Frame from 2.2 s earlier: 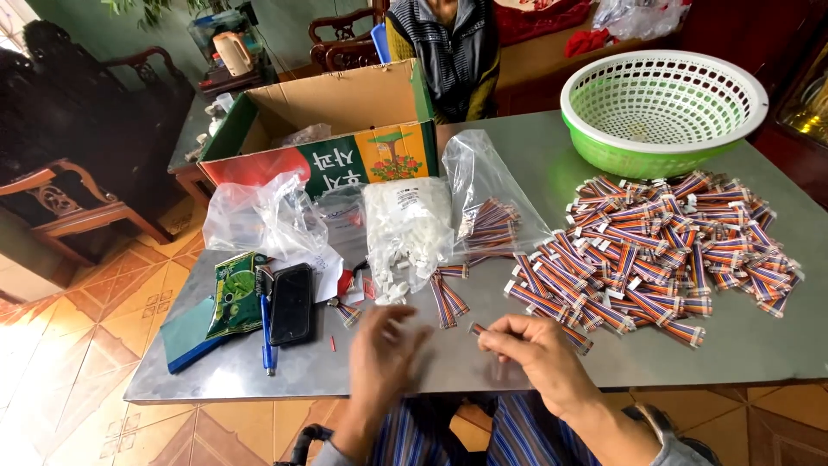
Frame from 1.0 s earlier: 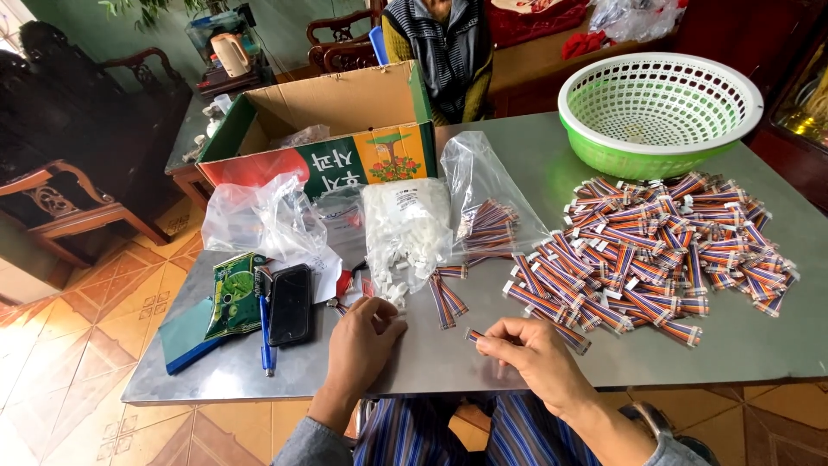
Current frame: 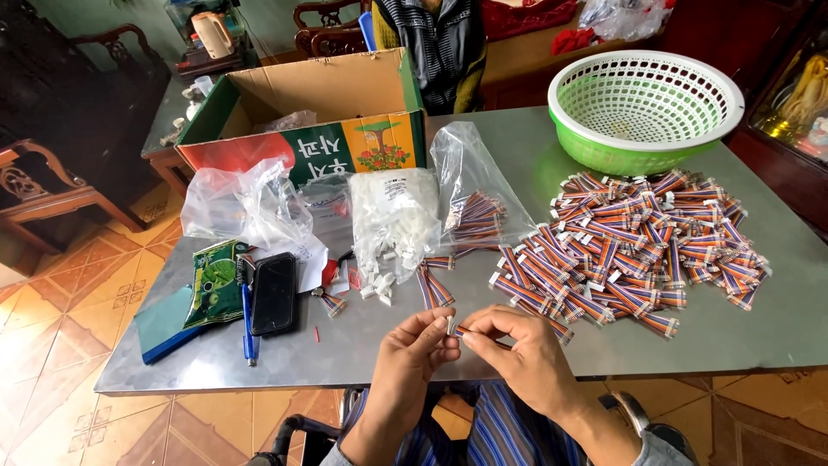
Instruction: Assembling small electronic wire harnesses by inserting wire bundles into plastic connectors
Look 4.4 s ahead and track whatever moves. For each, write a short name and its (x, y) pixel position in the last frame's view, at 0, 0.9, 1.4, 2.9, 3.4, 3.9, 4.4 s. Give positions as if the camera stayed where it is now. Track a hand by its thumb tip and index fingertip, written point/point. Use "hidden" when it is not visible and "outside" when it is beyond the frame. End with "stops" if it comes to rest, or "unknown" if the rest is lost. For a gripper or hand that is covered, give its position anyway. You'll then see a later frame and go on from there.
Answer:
left hand: (444, 322)/(453, 313) (448, 336)/(457, 324) (448, 339)/(457, 328) (448, 337)/(457, 329) (443, 325)/(453, 333) (446, 332)/(452, 345) (441, 325)/(446, 343)
right hand: (467, 335)/(469, 348) (469, 337)/(482, 358) (468, 338)/(476, 354) (461, 346)/(464, 357) (455, 344)/(459, 355) stops

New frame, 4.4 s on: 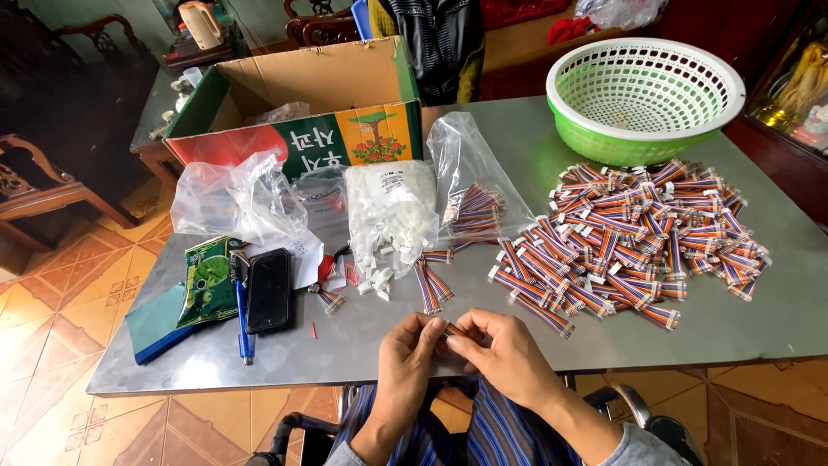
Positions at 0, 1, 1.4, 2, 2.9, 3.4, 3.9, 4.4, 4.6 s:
striped ribbon wire bundle: (461, 334) (497, 316) (504, 311) (491, 312) (505, 289) stops
striped ribbon wire bundle: (427, 289) (427, 289) (420, 282) (437, 287) (450, 291) (463, 313) (457, 319) (461, 343) (463, 344)
small white plastic connector: (444, 329) (476, 302) (483, 298) (469, 302) (484, 281) stops
left hand: (439, 320)/(445, 338) (446, 303)/(415, 302) (397, 299)/(399, 305) (435, 308)/(438, 313) (437, 313)/(442, 317) (461, 343)/(462, 345) (455, 349)/(449, 355) (461, 373)/(452, 375) (458, 372)/(456, 376)
right hand: (450, 339)/(455, 349) (479, 309)/(485, 331) (485, 306)/(491, 326) (473, 313)/(478, 322) (486, 292)/(493, 274) (454, 334)/(459, 340) (445, 339)/(451, 350) (450, 337)/(459, 349) (452, 338)/(462, 352)

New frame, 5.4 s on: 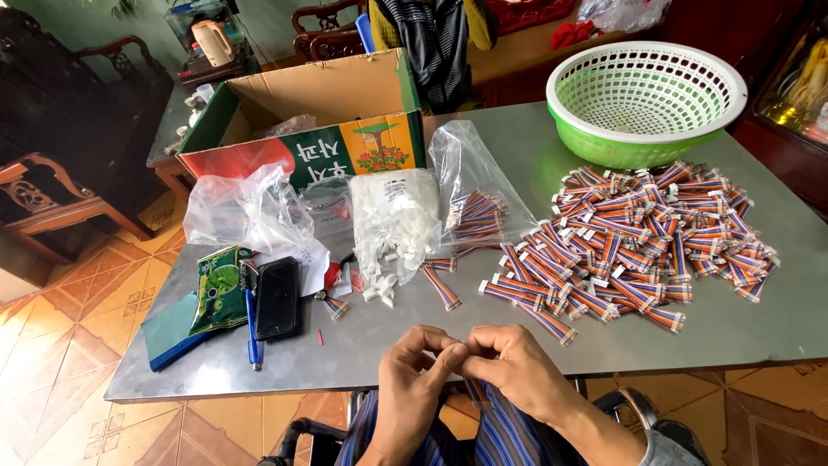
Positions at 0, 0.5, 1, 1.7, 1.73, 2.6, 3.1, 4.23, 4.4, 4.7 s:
striped ribbon wire bundle: (468, 369) (459, 339) (476, 328) (467, 328) (468, 328) (468, 332) stops
left hand: (462, 345)/(455, 356) (452, 331)/(453, 329) (388, 309)/(386, 309) (442, 318)/(452, 307) (442, 318)/(452, 308) (445, 325)/(455, 317) (450, 336)/(457, 325) stops
right hand: (452, 359)/(480, 373) (456, 338)/(459, 351) (470, 328)/(477, 343) (467, 328)/(466, 345) (467, 329)/(466, 344) (466, 332)/(475, 351) (464, 338)/(476, 354) (460, 341)/(468, 357) (459, 338)/(465, 351) (459, 338)/(460, 349)

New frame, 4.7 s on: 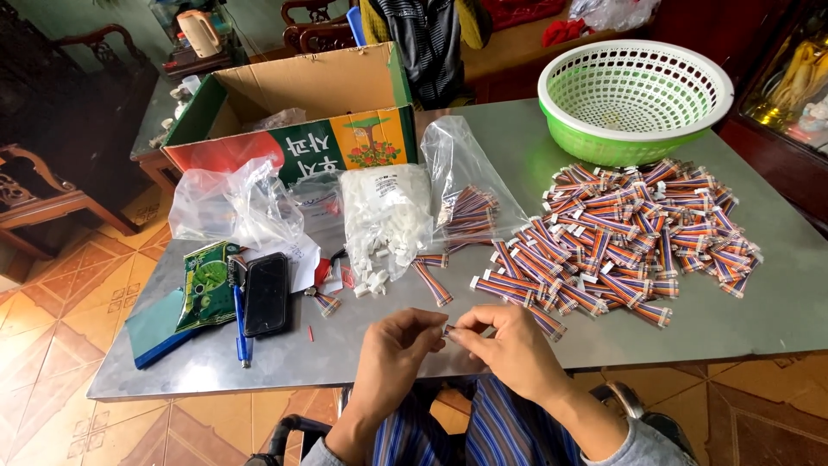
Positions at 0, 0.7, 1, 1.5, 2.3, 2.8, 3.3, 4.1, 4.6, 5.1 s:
striped ribbon wire bundle: (459, 331) (453, 333) (451, 335) (452, 330) (498, 307) (493, 310) (493, 303) (502, 298) stops
striped ribbon wire bundle: (433, 283) (433, 283) (433, 283) (433, 283) (415, 279) (407, 283) (407, 286) (447, 304) (448, 320) (451, 338)
striped ribbon wire bundle: (432, 260) (432, 260) (432, 260) (432, 260) (432, 260) (428, 275) (431, 291) (454, 283) stops
small white plastic connector: (445, 330) (440, 329) (440, 326) (441, 321) (479, 295) (474, 300) (475, 294) (476, 286) stops
left hand: (438, 330)/(448, 322) (435, 323)/(440, 339) (436, 322)/(440, 341) (436, 321)/(439, 336) (430, 306)/(427, 304) (380, 304)/(393, 297) (383, 294)/(406, 276) (445, 331)/(420, 304) (448, 348)/(430, 313) (449, 365)/(435, 323)
right hand: (451, 332)/(451, 344) (443, 331)/(451, 348) (443, 330)/(449, 346) (438, 330)/(443, 345) (484, 305)/(489, 322) (479, 309)/(487, 319) (471, 306)/(477, 287) (437, 326)/(437, 336) (437, 330)/(447, 343) (442, 334)/(448, 342)

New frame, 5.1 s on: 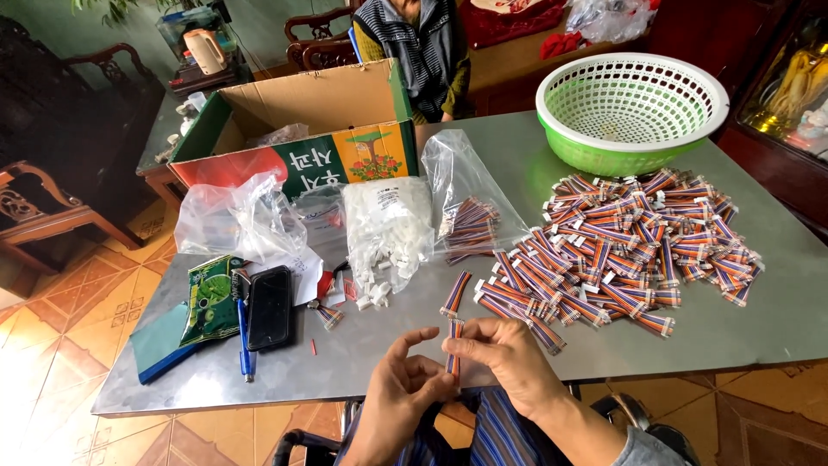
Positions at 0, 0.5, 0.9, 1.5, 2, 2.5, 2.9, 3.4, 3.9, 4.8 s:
striped ribbon wire bundle: (454, 348) (455, 373) (459, 371) (444, 348) (463, 333) (460, 329) (463, 327) (462, 326) (464, 326) (463, 342)
left hand: (453, 376)/(438, 333) (448, 346)/(444, 355) (455, 349)/(449, 354) (434, 336)/(430, 352) (378, 300)/(378, 300) (429, 334)/(431, 327) (446, 329)/(448, 330) (431, 322)/(436, 305) (435, 320)/(445, 306) (441, 339)/(450, 326)
right hand: (445, 344)/(452, 353) (441, 361)/(449, 372) (441, 360)/(471, 374) (438, 345)/(440, 365) (459, 334)/(457, 348) (453, 329)/(454, 344) (456, 327)/(450, 338) (458, 327)/(457, 340) (461, 328)/(461, 341) (461, 338)/(467, 359)

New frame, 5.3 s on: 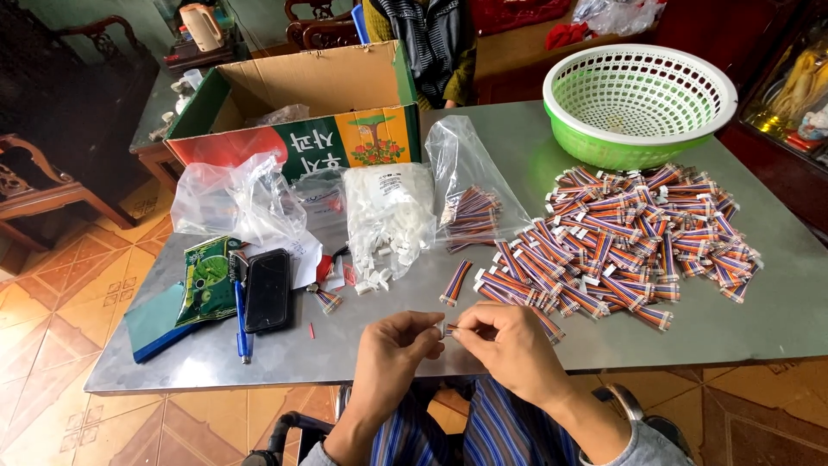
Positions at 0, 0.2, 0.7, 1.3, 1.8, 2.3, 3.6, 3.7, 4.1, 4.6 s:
striped ribbon wire bundle: (461, 331) (458, 330) (460, 329) (460, 332) (457, 331) (457, 332) (452, 330) (451, 329) (461, 323) (498, 307)
small white plastic connector: (440, 330) (441, 329) (446, 328) (443, 328) (436, 326) hidden hidden hidden hidden (479, 296)
left hand: (437, 331)/(445, 320) (436, 331)/(444, 320) (441, 326)/(450, 317) (440, 327)/(447, 319) (431, 315)/(444, 317) (441, 320)/(444, 336) (437, 319)/(438, 338) (434, 316)/(435, 336) (442, 310)/(446, 330) (432, 300)/(432, 296)
right hand: (456, 332)/(459, 344) (454, 329)/(459, 345) (453, 327)/(460, 346) (449, 332)/(455, 346) (446, 329)/(450, 341) (448, 327)/(454, 346) (438, 329)/(446, 349) (437, 330)/(443, 346) (452, 324)/(455, 343) (487, 305)/(489, 318)

